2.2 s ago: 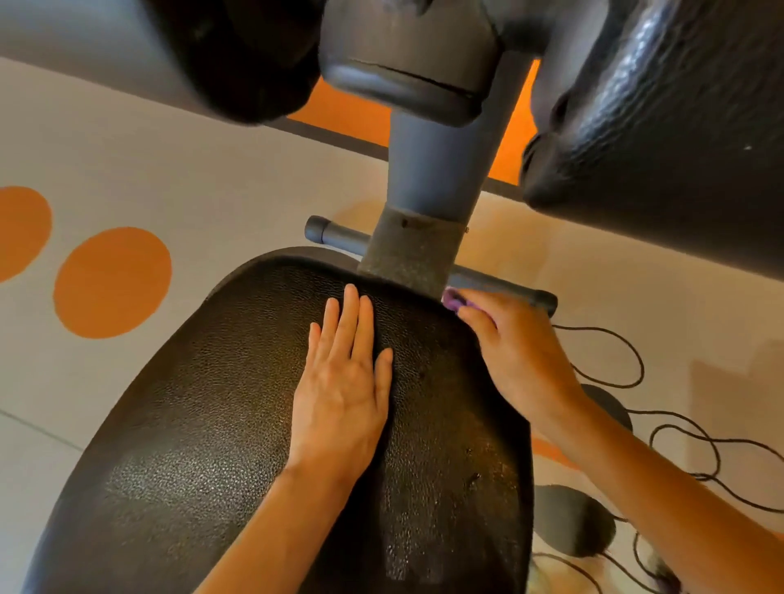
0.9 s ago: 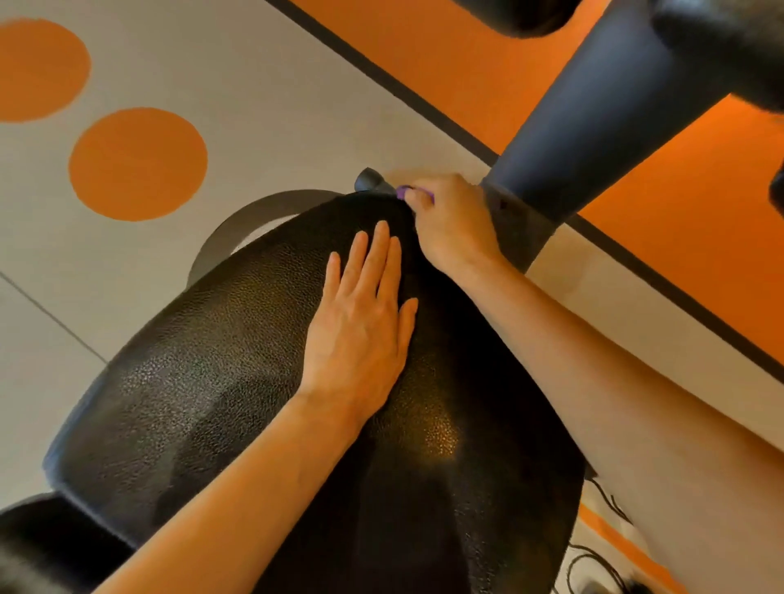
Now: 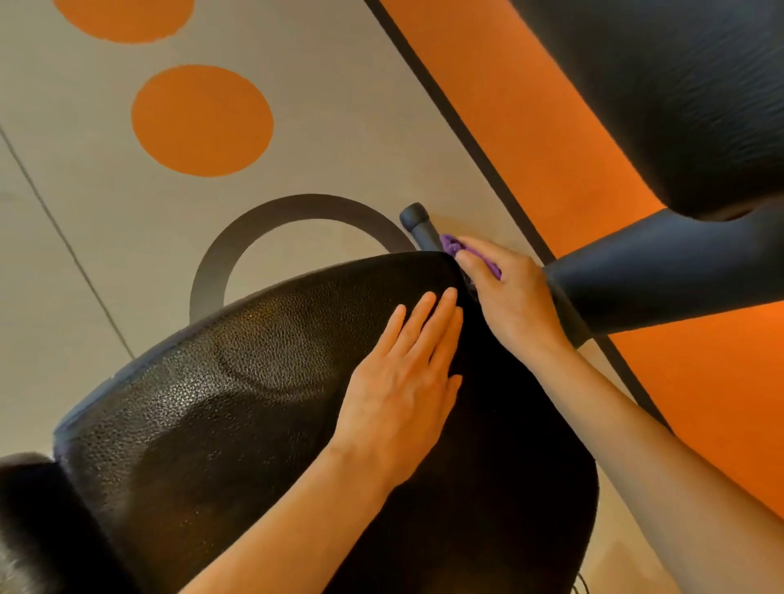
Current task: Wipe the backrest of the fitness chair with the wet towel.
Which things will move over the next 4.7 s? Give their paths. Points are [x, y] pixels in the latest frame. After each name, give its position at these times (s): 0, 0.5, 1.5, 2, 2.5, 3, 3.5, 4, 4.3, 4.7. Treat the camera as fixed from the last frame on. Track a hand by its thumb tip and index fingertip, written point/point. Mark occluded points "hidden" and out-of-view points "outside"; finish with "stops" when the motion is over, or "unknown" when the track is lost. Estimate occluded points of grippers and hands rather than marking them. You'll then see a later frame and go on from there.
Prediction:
small purple towel: [466, 252] [460, 250] [379, 246] [355, 241] [390, 232] [289, 255] [246, 277] [261, 273] [234, 282] [187, 303]
left hand: [456, 369]/[449, 310] [218, 399]/[186, 323] [221, 401]/[189, 324] [206, 387]/[180, 319] [215, 404]/[198, 339] [214, 406]/[193, 333] [217, 407]/[186, 325] [117, 443]/[17, 375] [117, 445]/[43, 390] [116, 441]/[30, 386]
right hand: [461, 247]/[448, 229] [447, 245]/[434, 233] [370, 242]/[364, 230] [354, 244]/[337, 226] [386, 228]/[367, 231] [280, 260]/[266, 251] [237, 283]/[232, 262] [257, 263]/[249, 264] [224, 274]/[216, 272] [172, 304]/[168, 292]

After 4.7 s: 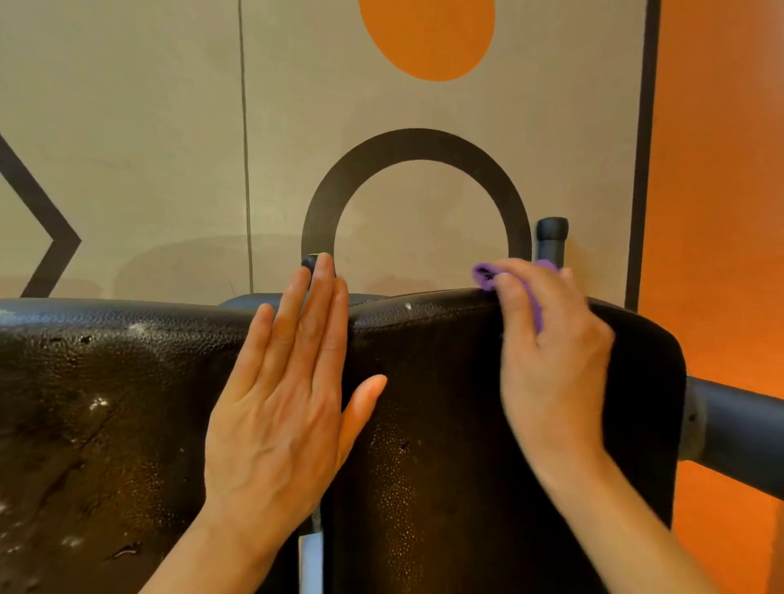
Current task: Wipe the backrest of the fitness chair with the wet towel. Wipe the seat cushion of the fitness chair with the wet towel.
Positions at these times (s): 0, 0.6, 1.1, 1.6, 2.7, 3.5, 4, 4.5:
small purple towel: [508, 282] [443, 292] [352, 320] [340, 361] outside outside outside outside
left hand: [379, 363]/[330, 268] [378, 364]/[331, 269] [198, 449]/[168, 344] [194, 512]/[159, 416] [209, 593]/[176, 499] outside/[186, 494] outside/[163, 557] outside/[157, 519]
right hand: [501, 277]/[484, 255] [437, 286]/[420, 262] [338, 318]/[333, 300] [332, 425]/[315, 398] outside outside outside outside

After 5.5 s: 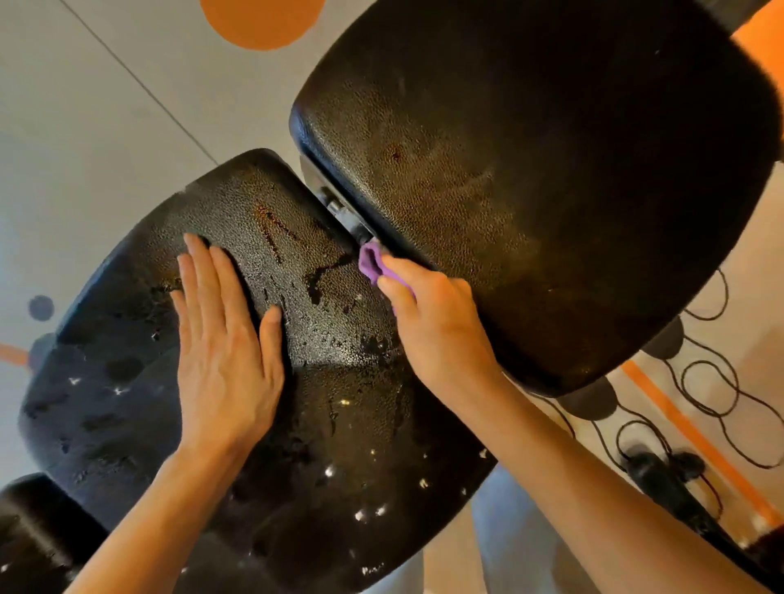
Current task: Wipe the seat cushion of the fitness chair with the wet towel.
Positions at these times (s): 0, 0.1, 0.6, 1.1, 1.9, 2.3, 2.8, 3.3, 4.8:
small purple towel: [377, 262] [404, 306] [346, 236] [248, 141] [231, 162] [178, 235] [229, 157] [246, 279] [289, 345]
left hand: [272, 303]/[211, 243] [269, 301]/[209, 243] [272, 301]/[215, 245] [268, 301]/[209, 242] [208, 338]/[142, 290] [207, 338]/[144, 292] [210, 338]/[140, 293] [209, 340]/[140, 293] [204, 426]/[161, 379]
right hand: [389, 269]/[375, 256] [411, 310]/[391, 289] [350, 233]/[333, 220] [249, 145]/[242, 141] [228, 200]/[224, 146] [173, 273]/[156, 218] [225, 186]/[217, 143] [255, 318]/[228, 268] [287, 384]/[263, 333]

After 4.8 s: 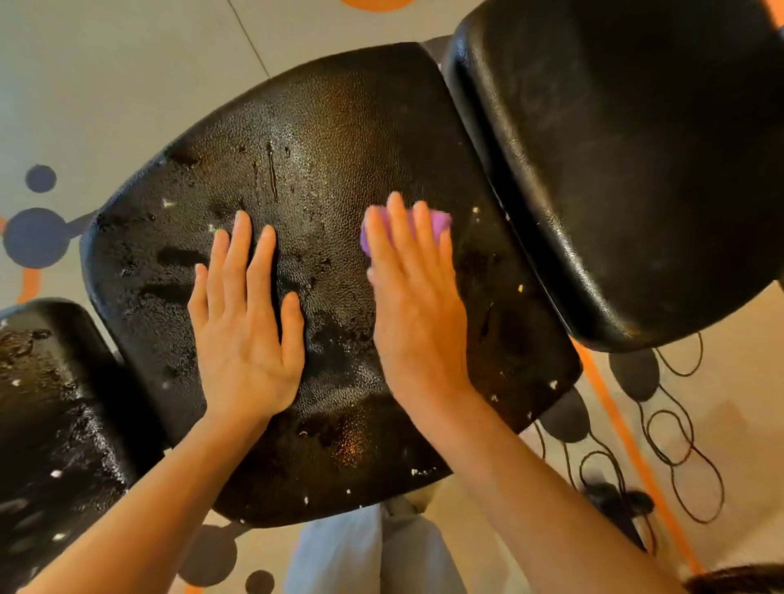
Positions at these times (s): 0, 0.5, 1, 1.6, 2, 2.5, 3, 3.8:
small purple towel: [404, 229] [430, 235] [478, 222] [447, 263] [512, 253] [448, 347] [456, 340] [513, 354]
left hand: [287, 289]/[259, 229] [286, 290]/[259, 227] [287, 292]/[258, 229] [286, 292]/[258, 230] [286, 291]/[257, 229] [286, 289]/[257, 229] [287, 290]/[258, 229] [271, 399]/[260, 333]
right hand: [385, 270]/[385, 210] [427, 266]/[425, 210] [454, 251]/[470, 206] [443, 289]/[440, 247] [502, 269]/[490, 254] [422, 373]/[437, 325] [444, 371]/[436, 337] [499, 369]/[486, 351]

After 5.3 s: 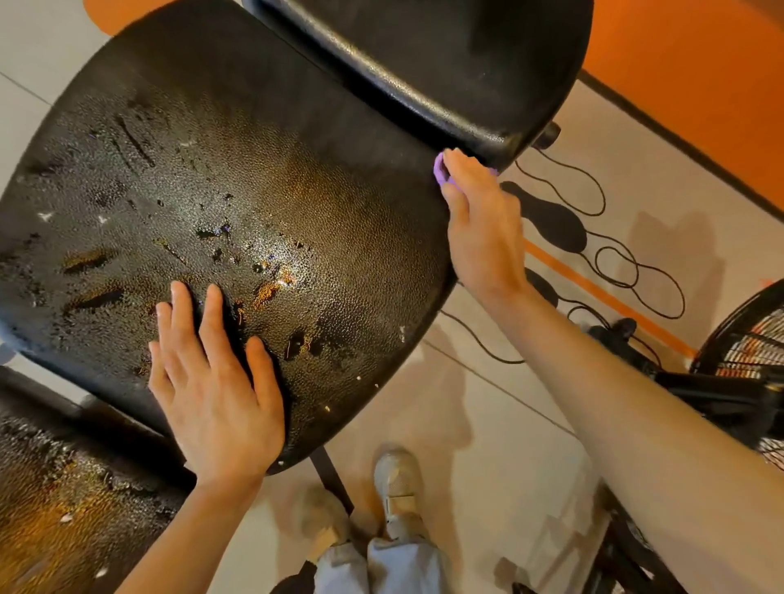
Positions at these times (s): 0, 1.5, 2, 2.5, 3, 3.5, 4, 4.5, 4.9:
small purple towel: [453, 170] [372, 251] [359, 217] [219, 282] [204, 233] [246, 144] [104, 218] [60, 237] [50, 209]
left hand: [247, 341]/[201, 294] [245, 338]/[201, 289] [187, 347]/[128, 300] [191, 346]/[133, 300] [193, 348]/[137, 303] [76, 404]/[18, 349] [82, 413]/[31, 366] [83, 414]/[32, 362] [84, 416]/[36, 361]
right hand: [455, 177]/[438, 169] [376, 275]/[346, 251] [350, 247]/[342, 202] [217, 324]/[189, 289] [230, 259]/[180, 231] [243, 176]/[220, 142] [130, 253]/[66, 222] [97, 263]/[23, 238] [90, 236]/[3, 210]

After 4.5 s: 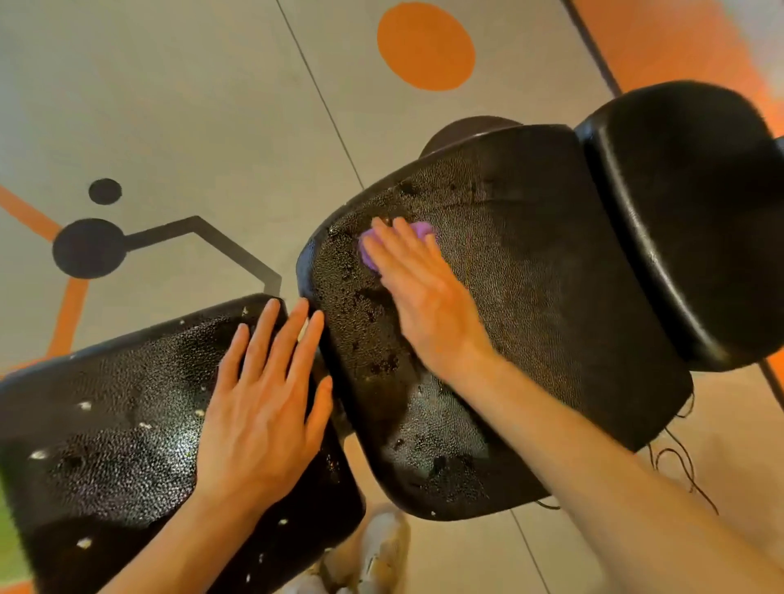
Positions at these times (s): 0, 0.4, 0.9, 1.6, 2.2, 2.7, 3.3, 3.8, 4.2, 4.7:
small purple towel: [394, 245] [400, 222] [463, 173] [406, 294] [342, 249] [341, 275] [423, 453] [494, 354] [450, 477] [421, 474]
left hand: [325, 379]/[310, 315] [324, 380]/[311, 315] [321, 376]/[311, 314] [320, 375]/[307, 312] [286, 399]/[260, 333] [289, 401]/[262, 334] [291, 401]/[263, 334] [293, 397]/[265, 334] stops
right hand: [400, 275]/[373, 233] [405, 252]/[376, 208] [448, 198]/[448, 153] [399, 334]/[384, 287] [337, 288]/[318, 246] [339, 315]/[317, 278] [434, 488]/[390, 460] [477, 380]/[466, 340] [448, 515]/[432, 476] [441, 511]/[403, 494]

